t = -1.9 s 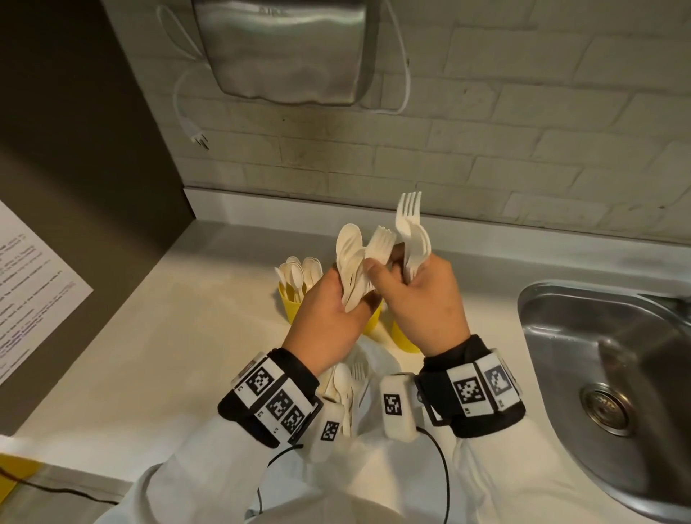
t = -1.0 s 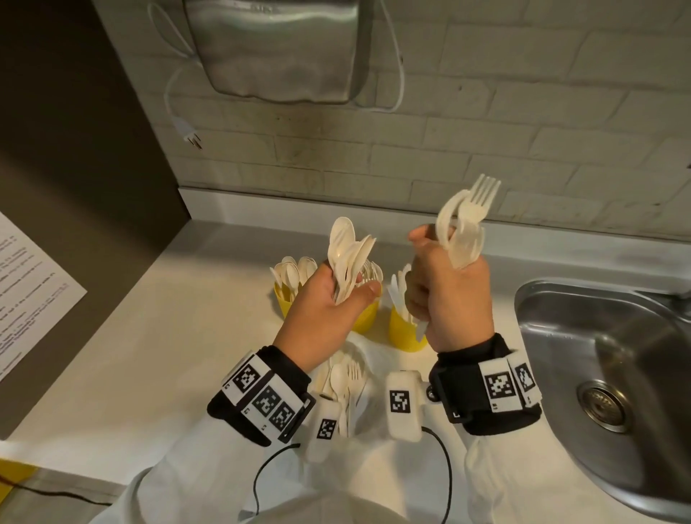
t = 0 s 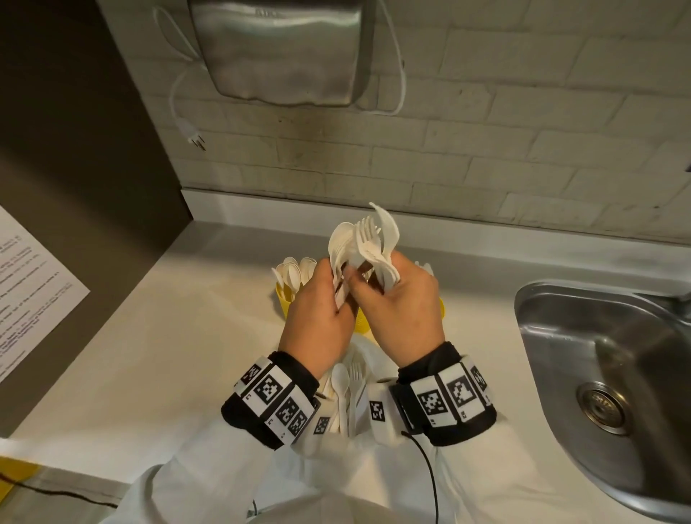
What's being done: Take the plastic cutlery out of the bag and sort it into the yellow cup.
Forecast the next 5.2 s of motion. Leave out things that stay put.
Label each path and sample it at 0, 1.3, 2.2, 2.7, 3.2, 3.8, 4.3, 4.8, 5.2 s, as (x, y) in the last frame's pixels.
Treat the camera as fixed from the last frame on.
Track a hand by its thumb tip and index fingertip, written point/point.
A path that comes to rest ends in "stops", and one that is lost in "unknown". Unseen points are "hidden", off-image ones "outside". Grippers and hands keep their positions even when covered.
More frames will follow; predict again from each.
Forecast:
bunch of white plastic spoons: (341, 259) (346, 280) (358, 262) (366, 273) (349, 268) (336, 272) (332, 272) (287, 259) (285, 248)
bunch of white plastic forks: (379, 251) (432, 250) (439, 229) (459, 231) (465, 234) (423, 254) (438, 248) (445, 262) (377, 259)
left hand: (354, 283)/(349, 273) (363, 268)/(381, 277) (368, 281)/(360, 281) (370, 294)/(359, 294) (362, 273)/(353, 301) (359, 258)/(359, 281) (356, 268)/(364, 271) (299, 259)/(305, 266) (296, 252)/(297, 267)
right hand: (353, 270)/(352, 263) (391, 240)/(390, 269) (403, 232)/(391, 239) (435, 226)/(409, 234) (440, 221)/(428, 225) (373, 234)/(378, 257) (395, 240)/(390, 266) (411, 256)/(413, 279) (349, 261)/(354, 277)

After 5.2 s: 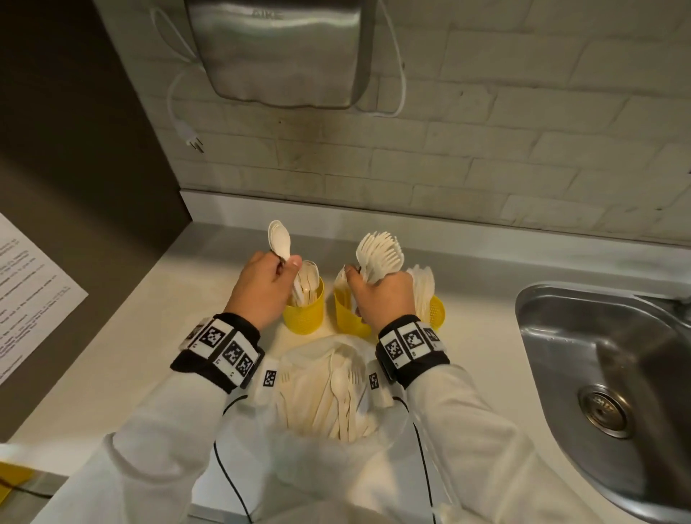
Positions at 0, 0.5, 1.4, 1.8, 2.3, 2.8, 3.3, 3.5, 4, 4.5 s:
bunch of white plastic spoons: (284, 252) (300, 274) hidden hidden hidden hidden hidden hidden hidden hidden
bunch of white plastic forks: (377, 263) (348, 275) hidden hidden hidden hidden hidden hidden hidden hidden
bunch of mixed white plastic cutlery: (330, 400) (330, 400) (330, 400) (330, 400) (330, 400) (330, 400) (330, 400) (330, 400) (330, 400) (346, 405)
translucent white plastic bag: (329, 419) (329, 419) (329, 419) (329, 419) (329, 419) (329, 419) (329, 419) (329, 419) (327, 425) (346, 421)
left hand: (295, 256)/(296, 271) (309, 284)/(297, 275) (348, 282)/(353, 264) (323, 275)/(311, 246) (322, 307)/(307, 252) (320, 310)/(306, 252) (318, 362)/(313, 362) (316, 417)/(293, 433) (291, 422)/(275, 403) (331, 409)/(317, 404)
right hand: (348, 264)/(354, 280) (336, 282)/(343, 273) (341, 286)/(355, 251) (337, 283)/(349, 254) (336, 291)/(344, 256) (338, 292)/(341, 259) (347, 318)/(336, 324) (349, 399)/(342, 410) (357, 431)/(377, 443) (370, 434)/(349, 408)

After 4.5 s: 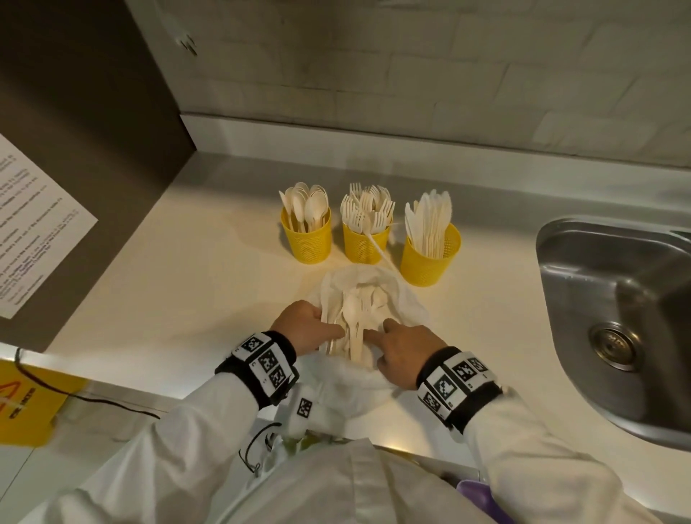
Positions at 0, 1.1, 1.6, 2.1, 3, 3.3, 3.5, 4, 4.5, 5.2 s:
bunch of mixed white plastic cutlery: (354, 321) (365, 310) (360, 317) (351, 306) (336, 287) (305, 269) (285, 254) (297, 250) (322, 253) (340, 233)
translucent white plastic bag: (354, 342) (360, 334) (359, 339) (363, 331) (352, 319) (350, 318) (343, 318) (351, 318) stops
single white plastic fork: (378, 247) (378, 247) (378, 247) (378, 247) (378, 247) (378, 247) (378, 247) (378, 247) (363, 242) (371, 226)
left hand: (340, 332)/(327, 328) (340, 336)/(328, 292) (353, 344)/(348, 304) (350, 335)/(344, 293) (341, 318)/(338, 298) (325, 285)/(319, 275) (305, 259)/(298, 253) (320, 251)/(312, 246) (344, 263)/(336, 252) (368, 241)/(359, 220)
right hand: (378, 355)/(358, 332) (397, 323)/(394, 294) (381, 307)/(380, 308) (386, 290)/(380, 283) (377, 297)/(366, 299) (359, 308)/(366, 295) (359, 325)/(367, 301) (379, 282)/(396, 272) (370, 263)/(373, 268) (365, 255)/(364, 246)

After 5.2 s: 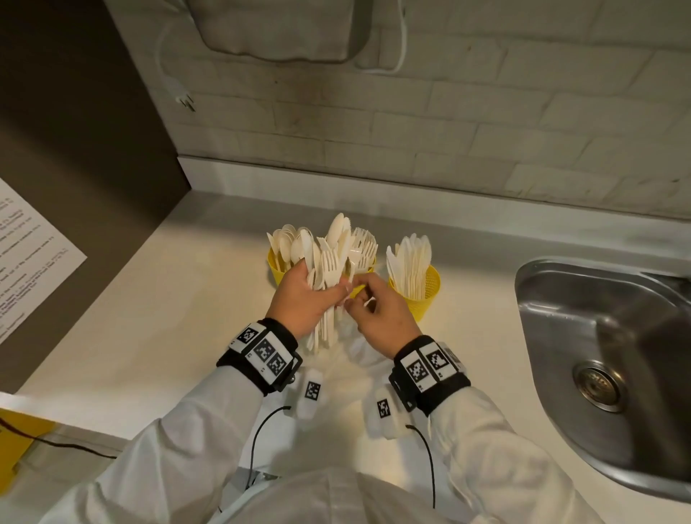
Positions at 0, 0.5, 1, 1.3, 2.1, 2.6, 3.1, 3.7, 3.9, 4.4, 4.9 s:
bunch of mixed white plastic cutlery: (323, 276) (311, 268) (309, 266) (313, 263) (317, 228) (302, 232) (284, 226) (268, 236) (260, 238) (259, 238) (263, 246)
single white plastic fork: (353, 269) (364, 240) (356, 254) hidden hidden hidden hidden hidden hidden hidden hidden
bunch of white plastic knives: hidden hidden hidden hidden hidden hidden (329, 200) (320, 208) (324, 214) (380, 211) (345, 212)
left hand: (349, 283)/(341, 264) (335, 271)/(326, 259) (332, 274)/(324, 262) (338, 272)/(329, 256) (359, 245)/(341, 210) (332, 252)/(327, 232) (305, 246)/(306, 234) (288, 248)/(291, 244) (282, 247)/(289, 245) (280, 243)/(288, 244) (288, 252)/(294, 252)
right hand: (347, 297)/(346, 288) (368, 242)/(368, 248) (356, 267)/(356, 272) (345, 259)/(349, 260) (342, 227)/(309, 217) (356, 221)/(348, 204) (332, 206)/(333, 198) (331, 202)/(327, 197) (343, 201)/(335, 196) (366, 176)/(361, 185) (332, 201)/(328, 210)

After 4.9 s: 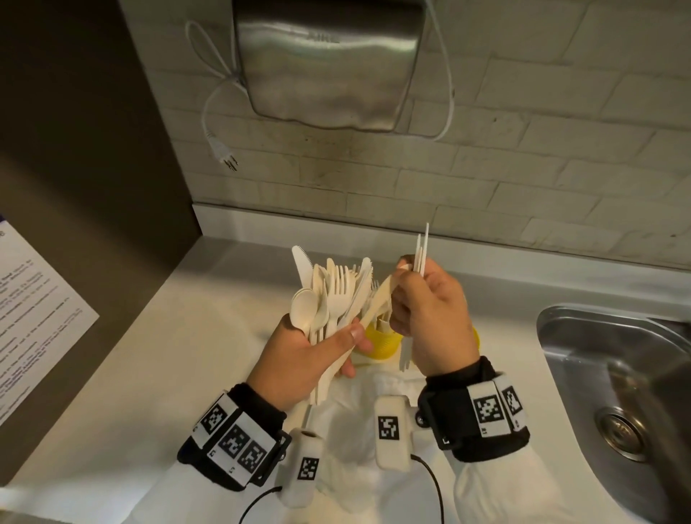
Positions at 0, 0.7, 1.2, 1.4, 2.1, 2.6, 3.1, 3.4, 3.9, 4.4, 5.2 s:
bunch of mixed white plastic cutlery: (329, 318) (330, 319) (335, 322) (338, 323) (339, 327) (338, 326) (332, 322) (331, 321) (335, 317) (341, 311) (351, 312)
bunch of white plastic knives: (416, 283) (448, 269) (423, 283) (426, 283) (442, 280) (448, 278) (435, 290) (433, 290) (467, 308) (430, 294) (441, 262)
left hand: (356, 324)/(363, 325) (360, 324)/(363, 325) (367, 330)/(369, 319) (369, 330)/(376, 319) (368, 330)/(376, 321) (360, 323)/(375, 321) (354, 326)/(365, 320) (353, 323)/(365, 315) (355, 321)/(366, 306) (358, 323)/(371, 320) (360, 334)/(374, 326)
right hand: (398, 271)/(400, 282) (414, 251)/(410, 248) (380, 285)/(382, 282) (390, 277)/(391, 283) (406, 266)/(405, 267) (421, 264)/(412, 269) (416, 267)/(405, 279) (411, 272)/(392, 287) (468, 263)/(451, 266) (421, 267)/(398, 281) (403, 266)/(402, 257)

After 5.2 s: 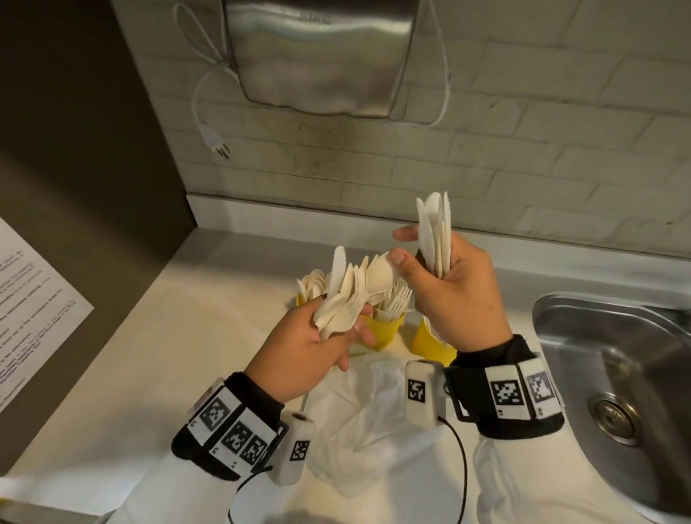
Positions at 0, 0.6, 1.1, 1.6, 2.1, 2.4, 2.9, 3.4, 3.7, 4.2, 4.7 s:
bunch of mixed white plastic cutlery: (345, 300) (346, 309) (349, 318) (357, 318) (341, 295) (342, 295) (332, 287) (316, 314) (311, 322) (313, 320) (301, 316)
bunch of white plastic knives: (435, 248) (421, 253) (417, 263) (470, 260) (406, 249) (417, 242) (504, 251) (454, 243) (403, 270) (381, 270) (512, 279)
left hand: (354, 322)/(368, 314) (362, 332)/(353, 351) (368, 343)/(363, 358) (367, 340)/(361, 344) (328, 316)/(322, 296) (336, 313)/(326, 296) (358, 304)/(340, 319) (346, 283)/(362, 313) (333, 292)/(354, 304) (341, 287)/(371, 291) (322, 292)/(322, 312)
right hand: (397, 253)/(396, 244) (383, 262)/(378, 257) (383, 280)/(381, 284) (470, 225)/(462, 224) (365, 269)/(370, 268) (376, 255)/(374, 260) (496, 222)/(491, 222) (393, 229)/(398, 231) (350, 259)/(357, 297) (338, 267)/(343, 294) (474, 269)/(468, 284)

